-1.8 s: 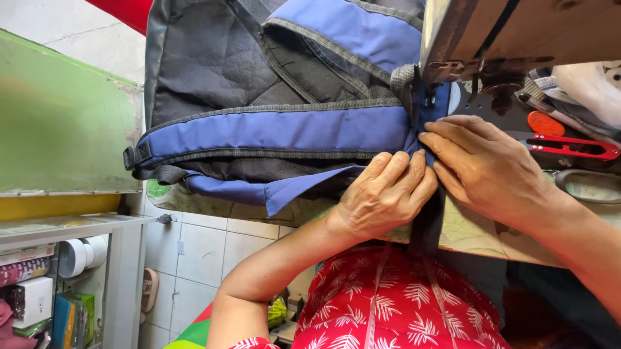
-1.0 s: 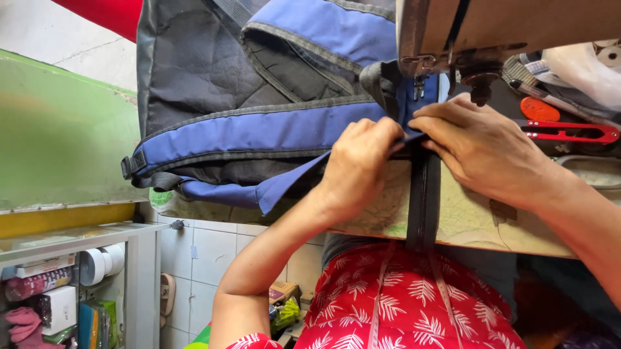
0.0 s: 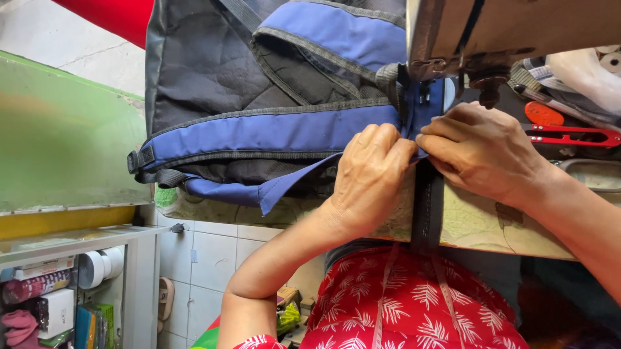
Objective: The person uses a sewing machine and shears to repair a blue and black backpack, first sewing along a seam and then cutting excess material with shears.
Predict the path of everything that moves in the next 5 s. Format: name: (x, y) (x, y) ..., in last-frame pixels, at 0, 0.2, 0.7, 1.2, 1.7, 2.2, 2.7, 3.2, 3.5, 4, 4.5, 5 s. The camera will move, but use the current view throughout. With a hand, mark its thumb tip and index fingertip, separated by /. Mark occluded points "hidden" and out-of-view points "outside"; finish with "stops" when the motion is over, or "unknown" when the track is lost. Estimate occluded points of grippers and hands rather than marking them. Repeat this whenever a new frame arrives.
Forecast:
blue and black backpack: (285, 101) (283, 103) (280, 102) (278, 105) (279, 102) (276, 101) (269, 105) (263, 106) (263, 103) (263, 100) (264, 96) (267, 92)
left hand: (407, 150)/(402, 158) (410, 149)/(404, 164) (406, 153)/(406, 177) (409, 162)/(408, 187) (415, 177)/(410, 178) (410, 170)/(411, 173) (401, 160)/(406, 169) (401, 161)/(403, 165) (400, 159)/(401, 160) (400, 150)/(401, 156) (398, 136)/(402, 146) (400, 128)/(404, 137)
right hand: (428, 139)/(428, 144) (430, 150)/(421, 142) (443, 154)/(423, 143) (443, 156)/(426, 144) (447, 160)/(423, 141) (462, 151)/(426, 135) (447, 147)/(423, 136) (450, 145)/(423, 135) (445, 139)/(419, 129) (447, 129)/(418, 125) (454, 129)/(419, 120) (456, 124)/(424, 112)

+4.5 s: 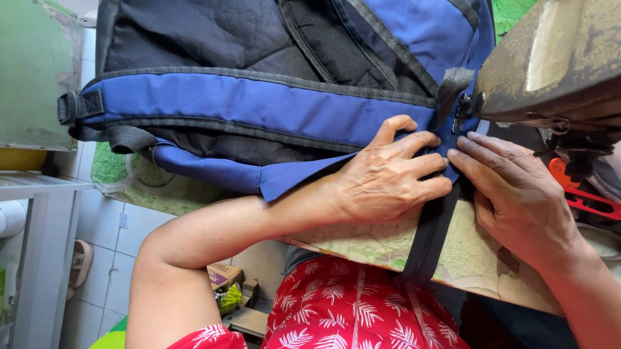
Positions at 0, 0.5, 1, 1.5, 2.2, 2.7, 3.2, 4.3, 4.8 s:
blue and black backpack: (275, 80) (279, 75) (280, 72) (286, 68) (294, 70) (296, 100) (283, 121) (285, 114) (286, 114)
left hand: (432, 172)/(432, 183) (436, 164)/(438, 174) (438, 163)/(439, 171) (444, 154)/(446, 162) (398, 172)/(399, 185) (420, 251)/(410, 256) (404, 238)/(405, 250) (434, 193)/(446, 165) (451, 181)/(446, 190)
right hand: (482, 173)/(450, 155) (483, 167)/(456, 147) (486, 168)/(460, 149) (491, 162)/(463, 141) (463, 171)/(448, 157) (454, 184)/(443, 176) (450, 202)/(434, 194) (456, 198)/(446, 191) (462, 200)/(451, 182)

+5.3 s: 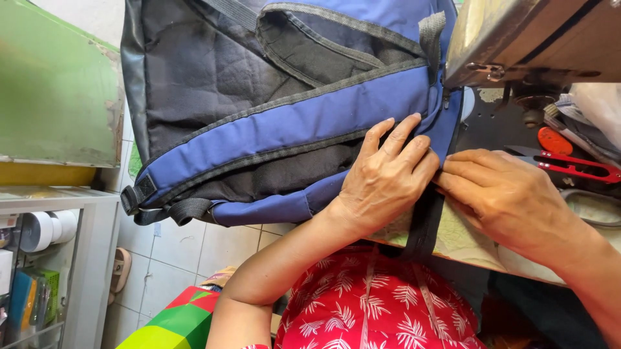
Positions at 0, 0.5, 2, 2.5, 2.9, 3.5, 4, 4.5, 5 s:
blue and black backpack: (286, 99) (289, 97) (286, 99) (284, 98) (282, 94) (283, 87) (284, 78) stops
left hand: (427, 151)/(424, 165) (435, 162)/(432, 170) (420, 200)/(417, 190) (423, 142)/(421, 134) (425, 132)/(420, 128) (429, 122)/(422, 120) (431, 108)/(422, 107) (431, 94)/(419, 96) (431, 118)/(432, 91)
right hand: (446, 187)/(437, 177) (441, 194)/(448, 209) (449, 169)/(433, 151) (454, 172)/(434, 160) (441, 172)/(430, 158) (445, 164)/(433, 151) (452, 152)/(434, 137) (459, 141)/(436, 123) (480, 137)/(439, 115)

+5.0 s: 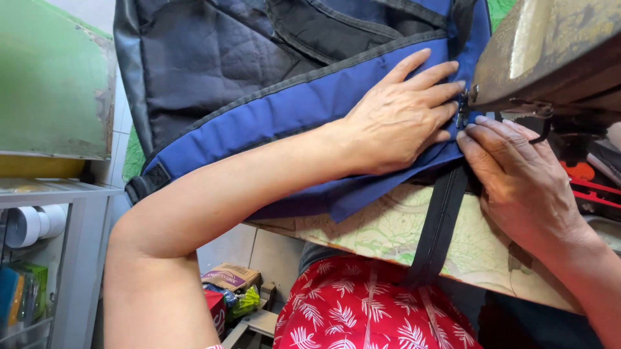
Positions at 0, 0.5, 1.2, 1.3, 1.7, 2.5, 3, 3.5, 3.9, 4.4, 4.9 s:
blue and black backpack: (296, 83) (291, 92) (297, 149) (297, 150) (295, 145) (301, 138) (295, 129) (295, 126) (300, 126) stops
left hand: (451, 139)/(453, 109) (354, 192)/(358, 205) (404, 266)/(401, 264) (409, 255)/(400, 261) (391, 324)/(406, 266) (448, 160)/(448, 161) (437, 224)/(433, 216) (416, 210)/(412, 196) (399, 204)/(414, 202) (424, 204)/(426, 222) (422, 200)/(427, 216)
right hand: (501, 161)/(460, 135) (456, 169)/(448, 160) (455, 196)/(444, 179) (450, 204)/(443, 182) (448, 211)/(438, 206) (453, 208)/(445, 202) (472, 176)/(454, 157) (476, 165)/(449, 158) (468, 163)/(460, 172) (463, 167)/(453, 166) (471, 161)/(470, 191)

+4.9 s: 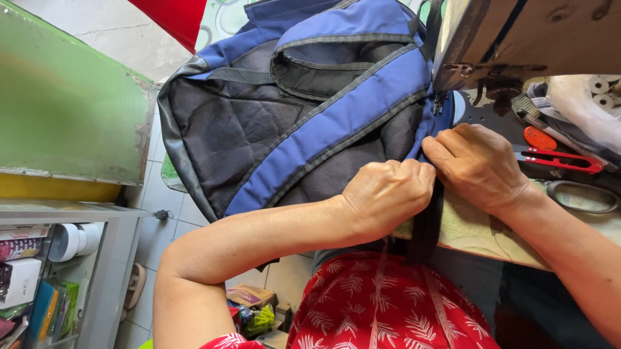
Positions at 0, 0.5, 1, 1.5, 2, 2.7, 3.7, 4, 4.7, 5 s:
blue and black backpack: (306, 114) (304, 120) (300, 122) (301, 124) (300, 121) (298, 116) (298, 112) (302, 115) (307, 128) (306, 131)
left hand: (408, 174)/(413, 187) (410, 209)/(417, 193) (430, 144)/(428, 145) (419, 152)/(422, 144) (425, 140)/(420, 137) (426, 130)/(421, 124) (444, 165)/(429, 121) (375, 196)/(384, 172) (413, 217)/(413, 203) (418, 203)/(416, 196)
right hand: (441, 134)/(446, 161) (437, 148)/(429, 149) (440, 150)/(438, 156) (437, 151)/(430, 149) (438, 155)/(431, 150) (442, 141)/(430, 136) (443, 129)/(435, 122) (438, 134)/(433, 121) (458, 166)/(438, 137) (436, 213)/(443, 187)

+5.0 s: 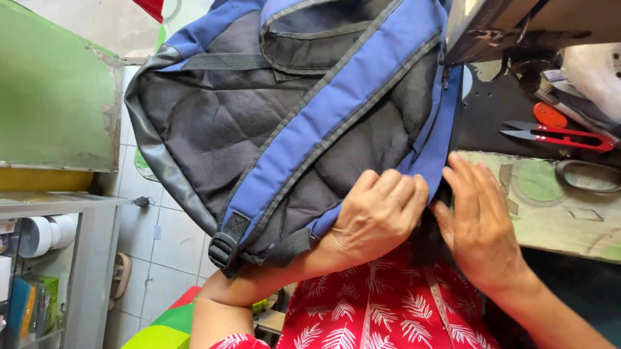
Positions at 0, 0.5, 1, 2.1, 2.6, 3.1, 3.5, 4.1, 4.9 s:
left hand: (421, 190)/(418, 181) (425, 179)/(415, 192) (422, 186)/(414, 196) (430, 179)/(431, 186) (422, 176)/(426, 195) (423, 155)/(435, 171) (412, 147)/(422, 155) (419, 139)/(431, 156) (424, 143)/(434, 156)
right hand: (437, 198)/(446, 171) (410, 228)/(409, 215) (408, 226)/(411, 216) (446, 133)/(431, 113) (452, 122)/(430, 115) (445, 118)/(431, 119) (464, 108)/(436, 122) (444, 112)/(442, 128) (444, 122)/(438, 123)

